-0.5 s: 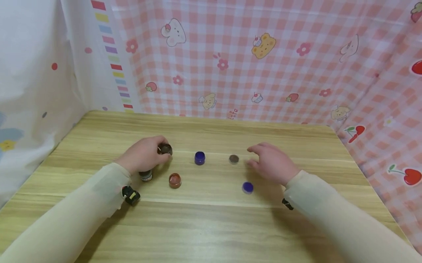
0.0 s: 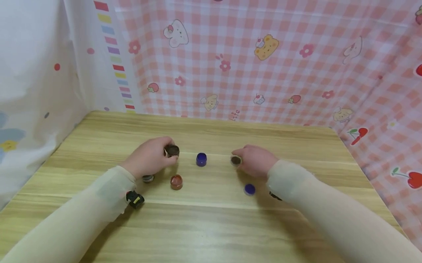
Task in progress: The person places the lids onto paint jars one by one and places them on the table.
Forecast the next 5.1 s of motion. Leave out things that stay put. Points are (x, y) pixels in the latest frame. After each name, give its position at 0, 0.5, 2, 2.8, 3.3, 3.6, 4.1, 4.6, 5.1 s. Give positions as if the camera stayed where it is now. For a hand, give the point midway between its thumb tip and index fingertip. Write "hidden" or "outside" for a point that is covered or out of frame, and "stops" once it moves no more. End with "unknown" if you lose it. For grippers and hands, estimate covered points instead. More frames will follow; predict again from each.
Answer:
brown paint jar: (171, 151) (175, 152) (203, 168) (206, 175) (206, 177) stops
brown jar lid: (235, 160) (237, 162) (218, 165) (213, 173) (213, 177) (213, 178) (214, 180) (216, 179) (216, 177)
left hand: (177, 153) (180, 155) (204, 171) (207, 178) (207, 181) stops
right hand: (234, 160) (236, 165) (213, 167) (209, 175) (209, 178) (209, 180) (209, 181) (211, 179) (212, 178)

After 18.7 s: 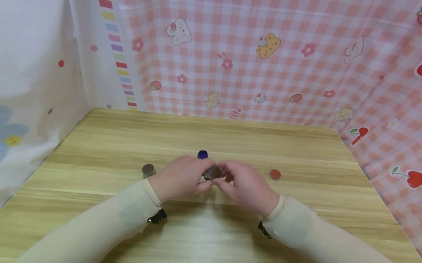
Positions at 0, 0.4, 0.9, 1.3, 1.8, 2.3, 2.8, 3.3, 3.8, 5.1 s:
brown paint jar: (209, 174) (188, 150) (163, 143) (161, 149) stops
brown jar lid: (215, 172) (192, 148) (164, 139) (160, 146) stops
left hand: (213, 175) (195, 154) (168, 145) (165, 150) (165, 151) (168, 143) (179, 145) (185, 165) (181, 180) (180, 182)
right hand: (212, 174) (227, 163) (256, 151) (264, 152) (266, 153) (266, 153) (265, 154) (266, 154) (266, 154) (268, 170)

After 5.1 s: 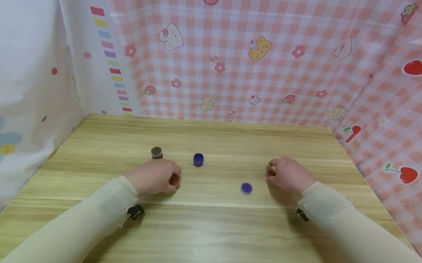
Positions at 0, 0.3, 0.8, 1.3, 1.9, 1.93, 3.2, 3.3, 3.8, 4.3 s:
red-orange paint jar: (174, 180) (174, 180) (174, 181) (175, 181) (177, 178) (177, 178) (198, 176) (200, 176) (206, 176) (207, 178)
red-orange jar lid: (271, 174) (271, 173) (271, 172) (270, 170) (267, 169) (267, 168) (239, 168) (237, 168) (226, 171) (217, 177)
left hand: (176, 185) (176, 185) (176, 185) (176, 184) (179, 182) (179, 182) (200, 177) (202, 177) (206, 178) (208, 183)
right hand: (264, 171) (264, 174) (265, 174) (263, 171) (260, 170) (259, 170) (236, 170) (234, 171) (222, 174) (214, 179)

